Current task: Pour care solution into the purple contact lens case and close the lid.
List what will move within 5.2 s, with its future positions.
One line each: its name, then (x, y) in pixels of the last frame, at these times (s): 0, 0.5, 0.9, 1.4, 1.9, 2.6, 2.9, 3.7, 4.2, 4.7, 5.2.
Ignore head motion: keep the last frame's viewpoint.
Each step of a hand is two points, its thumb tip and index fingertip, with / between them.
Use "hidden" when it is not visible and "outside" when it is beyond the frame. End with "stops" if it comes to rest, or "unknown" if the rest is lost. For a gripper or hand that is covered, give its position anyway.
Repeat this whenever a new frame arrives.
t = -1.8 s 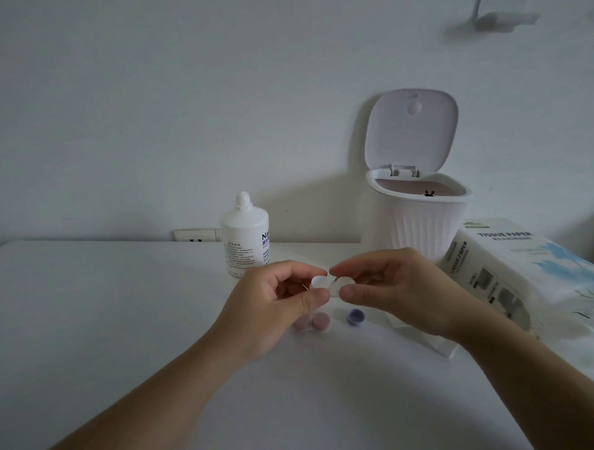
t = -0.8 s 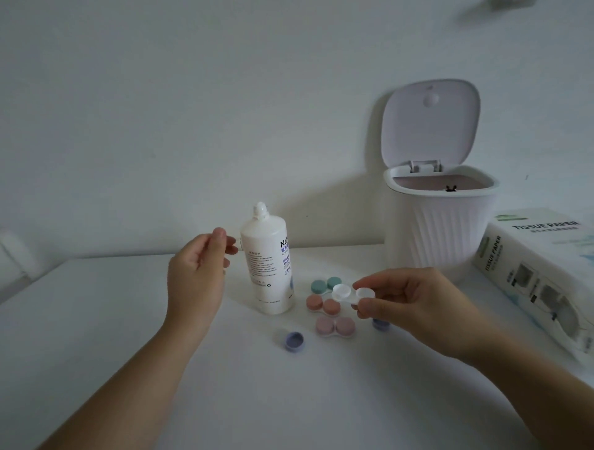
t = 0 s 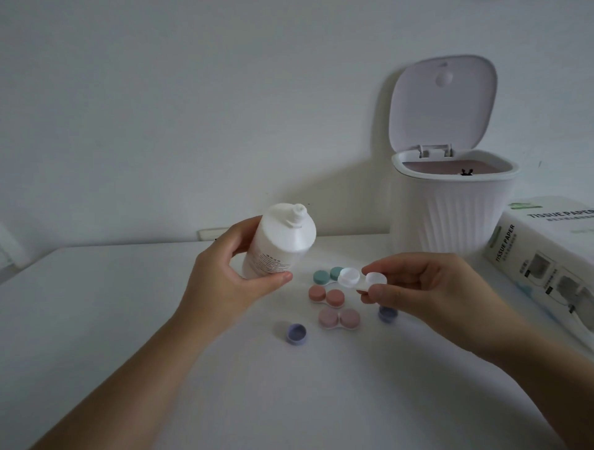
white contact lens case base: (362, 280) (361, 282) (361, 285) (357, 292) stops
white care solution bottle: (278, 243) (288, 261) (296, 267) (297, 267) (296, 261) (293, 256) (293, 255) (298, 254) stops
left hand: (290, 279)/(273, 223) (286, 292)/(282, 235) (283, 289)/(284, 236) (277, 281)/(283, 235) (272, 274)/(281, 232) (262, 263)/(275, 228) (260, 258)/(274, 226) (259, 250)/(276, 224) stops
right hand: (377, 293)/(361, 276) (380, 298)/(361, 271) (367, 305)/(360, 285) (362, 306)/(356, 286) stops

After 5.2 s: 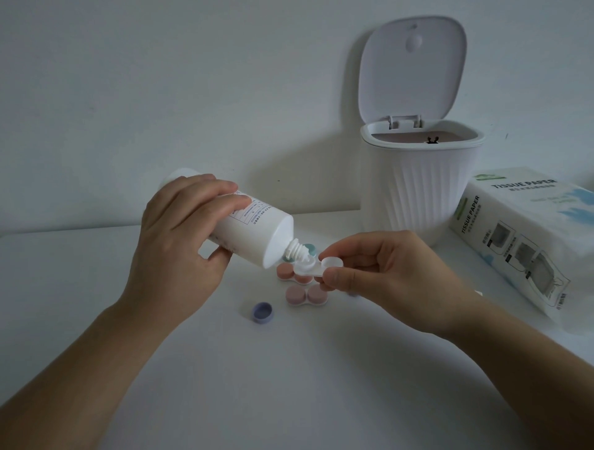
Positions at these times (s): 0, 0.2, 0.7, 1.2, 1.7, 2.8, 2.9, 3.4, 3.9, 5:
white contact lens case base: (318, 267) (318, 267) (320, 261) (320, 263) (322, 259) (341, 334) (339, 336) (335, 327) (325, 318) (324, 314)
white care solution bottle: (234, 220) (234, 220) (234, 219) (235, 219) (237, 219) (219, 219) (220, 218) (221, 219) (223, 220) (224, 232)
left hand: (219, 229)/(236, 199) (220, 231)/(235, 200) (220, 232)/(232, 196) (223, 234)/(236, 198) (242, 249)/(226, 196) (236, 244)/(211, 192) (237, 245)/(213, 193) (237, 245)/(214, 193) (239, 245)/(214, 194) (235, 251)/(214, 206)
right hand: (326, 276)/(318, 263) (325, 276)/(318, 265) (326, 270)/(320, 261) (328, 272)/(320, 262) (331, 267)/(323, 250) (351, 338)/(344, 321) (347, 339)/(341, 324) (353, 325)/(365, 319) (317, 336)/(337, 317) (327, 325)/(330, 315)

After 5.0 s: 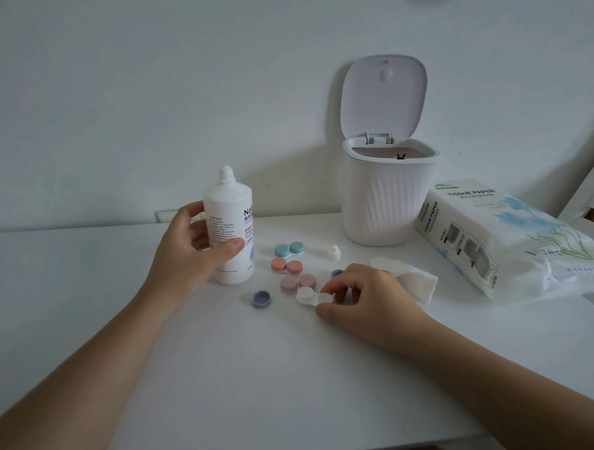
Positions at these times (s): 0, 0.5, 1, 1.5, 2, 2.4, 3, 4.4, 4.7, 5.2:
white contact lens case base: (315, 298) (315, 297) (320, 266) (316, 256) (319, 263) (315, 271) stops
white care solution bottle: (229, 229) (223, 235) (235, 235) (244, 235) (245, 241) (247, 246) (246, 241) stops
left hand: (240, 245)/(220, 206) (222, 257)/(233, 226) (245, 264)/(237, 219) (250, 273)/(244, 219) (244, 267)/(242, 218) (239, 269)/(247, 222) (235, 264)/(247, 222) (231, 255)/(245, 215) stops
right hand: (318, 307)/(320, 298) (317, 306)/(326, 304) (323, 274)/(324, 265) (323, 268)/(319, 257) (324, 275)/(322, 262) (321, 283)/(317, 271) (319, 284)/(315, 275) stops

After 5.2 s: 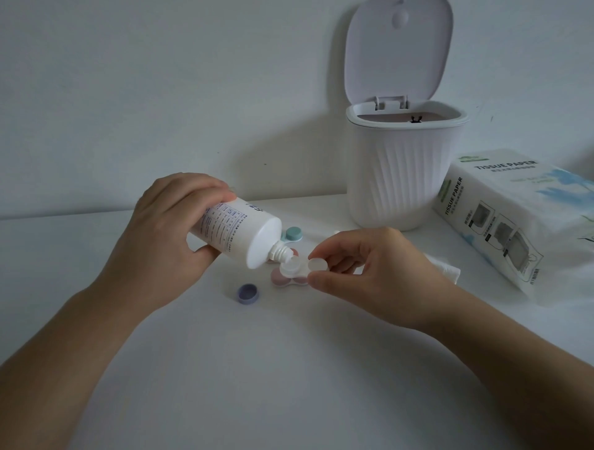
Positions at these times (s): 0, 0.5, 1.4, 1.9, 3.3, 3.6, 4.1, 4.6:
white contact lens case base: (303, 267) (304, 266) (307, 258) (308, 254) (289, 261) (288, 263) (291, 268) (293, 269)
white care solution bottle: (229, 225) (228, 223) (209, 204) (201, 208) (190, 195) stops
purple lens case cap: (333, 269) (333, 269) (333, 269) (333, 269) (333, 269) (333, 265) (331, 241) (299, 253)
left hand: (217, 243)/(228, 199) (217, 242)/(227, 197) (222, 229)/(208, 190) (216, 223)/(209, 197) (286, 273)/(284, 253) (284, 275)/(283, 257) (284, 280)/(284, 261) (289, 281)/(290, 256)
right hand: (311, 277)/(309, 268) (310, 276)/(308, 266) (314, 269)/(307, 251) (315, 263)/(311, 249) (344, 239)/(339, 235) (321, 276)/(333, 259) (335, 249)/(324, 241) (314, 268)/(315, 252)

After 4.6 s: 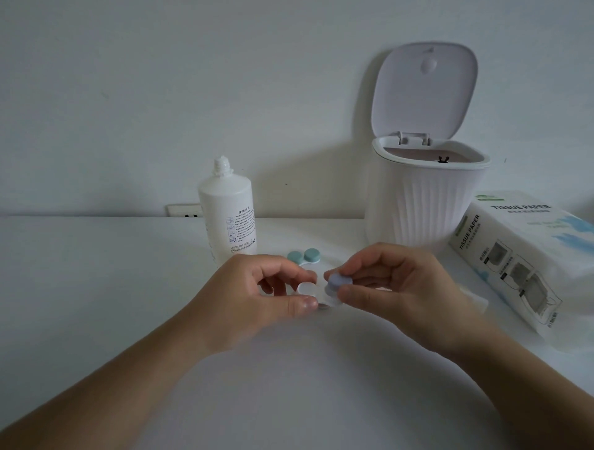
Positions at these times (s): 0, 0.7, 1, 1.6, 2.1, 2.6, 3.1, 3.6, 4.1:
white contact lens case base: (319, 293) (323, 301) (328, 302) (322, 293) (321, 293) (321, 291) (319, 288) (320, 294) (327, 290)
purple lens case cap: (340, 282) (338, 300) (341, 302) (337, 291) (335, 291) (335, 288) (332, 284) (333, 291) (340, 288)
left hand: (316, 305)/(316, 280) (317, 312)/(319, 286) (320, 315)/(322, 289) (318, 305)/(317, 285) (317, 302)/(317, 284) (320, 297)/(316, 279) (318, 298)/(314, 278) (318, 314)/(313, 288) (282, 317)/(277, 280)
right hand: (344, 295)/(342, 278) (339, 309)/(322, 288) (326, 325)/(337, 299) (333, 307)/(338, 289) (329, 307)/(334, 289) (324, 315)/(336, 272) (328, 300)/(323, 259) (331, 304)/(319, 284) (340, 301)/(330, 283)

